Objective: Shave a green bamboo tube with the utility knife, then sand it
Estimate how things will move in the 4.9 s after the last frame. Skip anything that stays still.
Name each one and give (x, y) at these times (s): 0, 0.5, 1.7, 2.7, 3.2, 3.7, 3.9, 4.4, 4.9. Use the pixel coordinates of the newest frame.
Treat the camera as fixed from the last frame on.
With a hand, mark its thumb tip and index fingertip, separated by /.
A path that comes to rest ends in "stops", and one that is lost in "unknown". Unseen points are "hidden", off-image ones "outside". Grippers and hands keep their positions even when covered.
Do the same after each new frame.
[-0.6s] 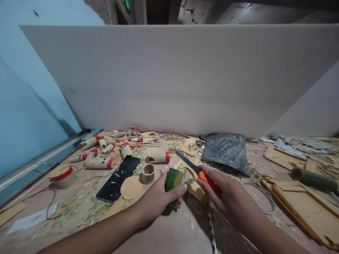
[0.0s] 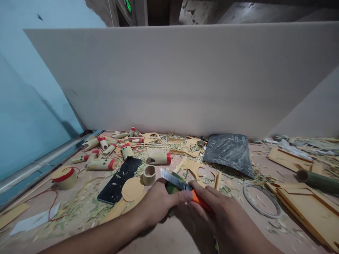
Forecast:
short green bamboo tube: (173, 190) (175, 186) (178, 185) (175, 184) (173, 183) (173, 183) (172, 187) (170, 190) (173, 183)
orange utility knife: (191, 192) (197, 187) (189, 199) (192, 184) (195, 185) (191, 182) (197, 179) (197, 183) (199, 179)
left hand: (194, 190)/(184, 191) (192, 193)/(183, 179) (202, 209)/(189, 184) (193, 189)/(184, 180) (191, 191)/(181, 177) (190, 181)/(182, 186) (187, 177)/(179, 185) (172, 165)/(177, 193) (182, 194)/(178, 180)
right hand: (194, 199)/(186, 182) (198, 195)/(191, 188) (188, 211)/(186, 209) (195, 190)/(191, 175) (196, 193)/(187, 178) (194, 189)/(188, 175) (195, 184)/(192, 177) (194, 190)/(194, 196) (197, 186)/(193, 185)

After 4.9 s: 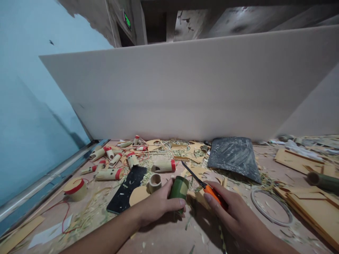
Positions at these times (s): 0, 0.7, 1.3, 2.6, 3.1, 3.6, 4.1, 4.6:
short green bamboo tube: (179, 192) (179, 195) (179, 192) (186, 188) (184, 190) (187, 188) (188, 190) (189, 192)
orange utility knife: (206, 187) (201, 193) (206, 190) (200, 205) (206, 191) (202, 203) (200, 205) (213, 177)
left hand: (189, 204)/(185, 188) (189, 199)/(185, 190) (188, 195)/(184, 189) (205, 206)/(197, 189) (199, 190)/(190, 183) (208, 212)/(195, 188) (206, 213)/(196, 192) unknown
right hand: (203, 194)/(200, 193) (200, 199)/(200, 206) (204, 195)/(198, 195) (200, 215)/(192, 198) (207, 196)/(200, 185) (200, 213)/(199, 215) (200, 214)/(208, 225) (212, 182)/(213, 177)

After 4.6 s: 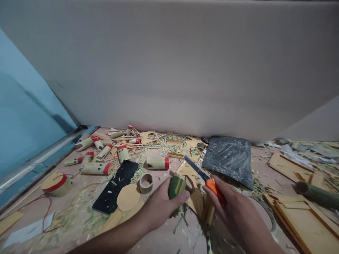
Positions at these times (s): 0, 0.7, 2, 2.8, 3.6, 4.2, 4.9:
short green bamboo tube: (180, 196) (181, 199) (178, 193) (186, 201) (180, 197) (178, 194) (181, 193)
orange utility knife: (207, 181) (197, 200) (210, 180) (206, 193) (202, 195) (194, 199) (194, 204)
right hand: (206, 187)/(206, 179) (196, 211)/(192, 201) (209, 187)/(208, 175) (205, 201)/(206, 206) (203, 203)/(196, 198) (198, 206)/(193, 188) (193, 215)/(189, 212)

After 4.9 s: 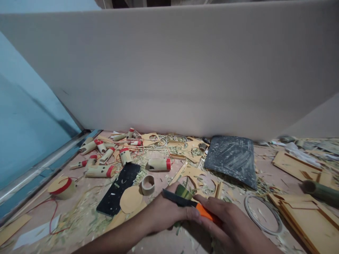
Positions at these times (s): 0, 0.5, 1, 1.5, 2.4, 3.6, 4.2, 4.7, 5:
short green bamboo tube: (183, 194) (181, 196) (182, 195) (182, 202) (181, 193) (178, 196) (182, 192) stops
orange utility knife: (197, 206) (204, 190) (198, 203) (201, 199) (193, 208) (202, 186) (196, 203) (199, 189) (209, 182)
left hand: (203, 216)/(193, 195) (195, 196)/(189, 191) (201, 217)/(191, 193) (196, 216)/(191, 198) (197, 215)/(190, 197) (194, 196)/(185, 196) (199, 213)/(190, 191) (195, 198)/(187, 195) (196, 197)/(188, 190)
right hand: (195, 217)/(192, 214) (205, 199)/(201, 186) (197, 212)/(200, 218) (199, 206)/(201, 213) (194, 217)/(187, 197) (204, 197)/(200, 181) (199, 212)/(190, 194) (203, 199)/(198, 184) (211, 190)/(207, 177)

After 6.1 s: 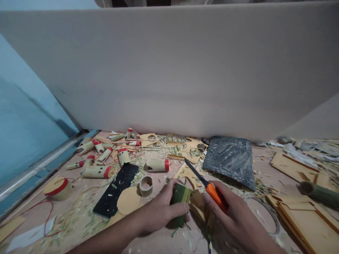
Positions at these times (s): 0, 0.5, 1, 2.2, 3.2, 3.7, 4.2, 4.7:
short green bamboo tube: (180, 201) (180, 192) (178, 192) (175, 190) (179, 193) (176, 193) (179, 192) (179, 194)
orange utility knife: (208, 186) (194, 206) (197, 188) (204, 174) (190, 208) (202, 188) (193, 206) (193, 200)
left hand: (192, 206)/(186, 188) (200, 221)/(192, 193) (191, 193)/(185, 192) (189, 190)/(182, 192) (196, 227)/(189, 195) (193, 201)/(184, 189) (193, 218)/(187, 196) (195, 202)/(186, 196)
right hand: (205, 196)/(205, 198) (193, 215)/(193, 217) (201, 198)/(197, 184) (205, 178)/(205, 177) (188, 222)/(186, 218) (201, 197)/(198, 188) (193, 217)/(195, 219) (194, 205)/(191, 193)

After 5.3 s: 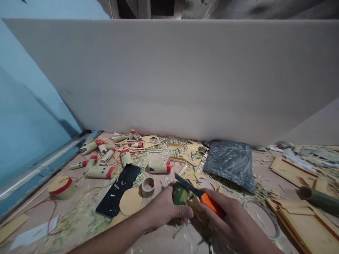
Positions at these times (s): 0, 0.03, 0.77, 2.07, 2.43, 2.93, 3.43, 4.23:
orange utility knife: (202, 195) (201, 198) (206, 183) (194, 207) (203, 187) (196, 207) (193, 211) (201, 197)
left hand: (198, 215)/(188, 194) (198, 215)/(188, 194) (194, 197)/(187, 194) (199, 218)/(188, 196) (196, 198)/(188, 193) (202, 218)/(190, 191) (201, 224)/(191, 196) (198, 210)/(187, 189)
right hand: (200, 204)/(201, 208) (199, 206)/(201, 210) (204, 193)/(203, 186) (193, 216)/(188, 196) (205, 194)/(202, 179) (195, 216)/(189, 204) (194, 220)/(189, 203) (200, 204)/(195, 191)

